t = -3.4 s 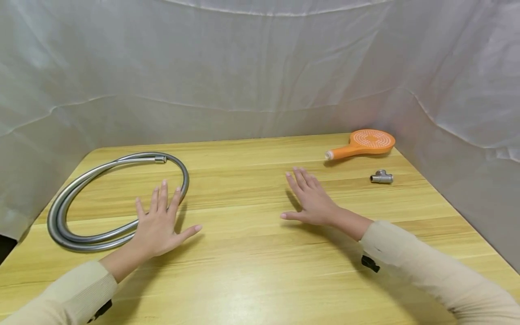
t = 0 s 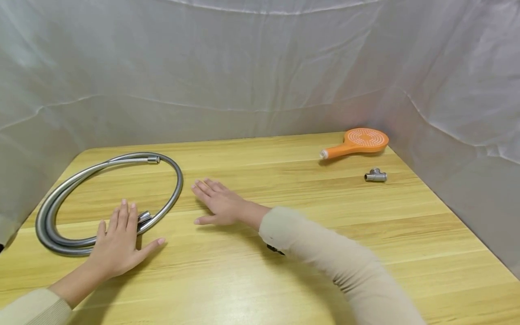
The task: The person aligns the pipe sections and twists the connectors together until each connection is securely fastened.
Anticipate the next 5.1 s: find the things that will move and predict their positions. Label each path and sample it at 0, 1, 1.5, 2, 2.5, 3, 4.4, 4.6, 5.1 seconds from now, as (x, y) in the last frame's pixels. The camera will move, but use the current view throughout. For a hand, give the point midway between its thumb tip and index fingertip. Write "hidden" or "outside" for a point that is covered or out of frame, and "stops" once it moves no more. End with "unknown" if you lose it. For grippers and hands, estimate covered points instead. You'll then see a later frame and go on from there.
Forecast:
coiled silver shower hose: (109, 204) (109, 204) (109, 204) (109, 204) (111, 203) (115, 204) (126, 204) stops
right hand: (195, 204) (174, 208) (167, 214) unknown

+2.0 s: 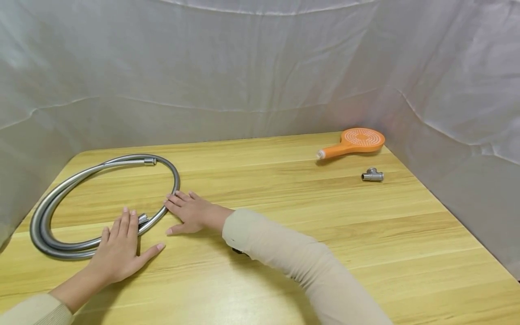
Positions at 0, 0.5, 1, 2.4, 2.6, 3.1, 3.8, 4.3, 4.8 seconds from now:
coiled silver shower hose: (105, 207) (107, 206) (110, 206) (122, 206) (122, 207) (124, 208) (127, 208) (133, 207) (136, 208)
left hand: (151, 227) (153, 227) (159, 226) (170, 228) (170, 228) unknown

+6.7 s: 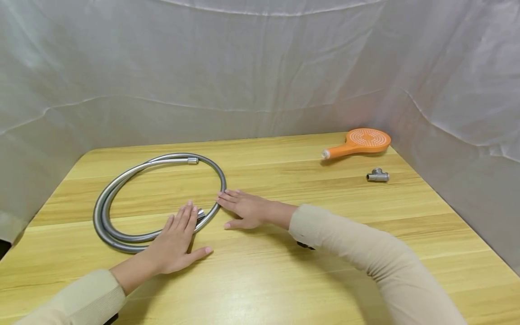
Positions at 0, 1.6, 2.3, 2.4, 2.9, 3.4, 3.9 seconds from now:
coiled silver shower hose: (159, 203) (165, 203) (168, 204) (168, 204) (172, 204) (175, 204) hidden

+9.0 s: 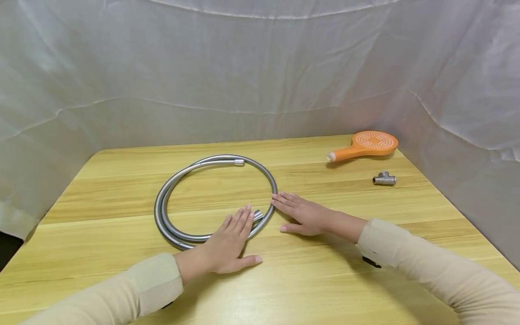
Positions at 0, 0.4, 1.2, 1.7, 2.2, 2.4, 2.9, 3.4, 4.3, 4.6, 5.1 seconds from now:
coiled silver shower hose: hidden (220, 205) (225, 205) (225, 205) (225, 205) (225, 205) (231, 205) (234, 205) (240, 206) (244, 207) (245, 208)

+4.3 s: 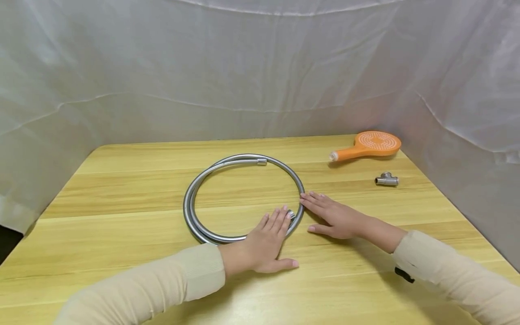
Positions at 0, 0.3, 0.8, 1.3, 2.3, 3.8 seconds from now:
right hand: (306, 213) (309, 214) (310, 213) (309, 212) (323, 194) (341, 167)

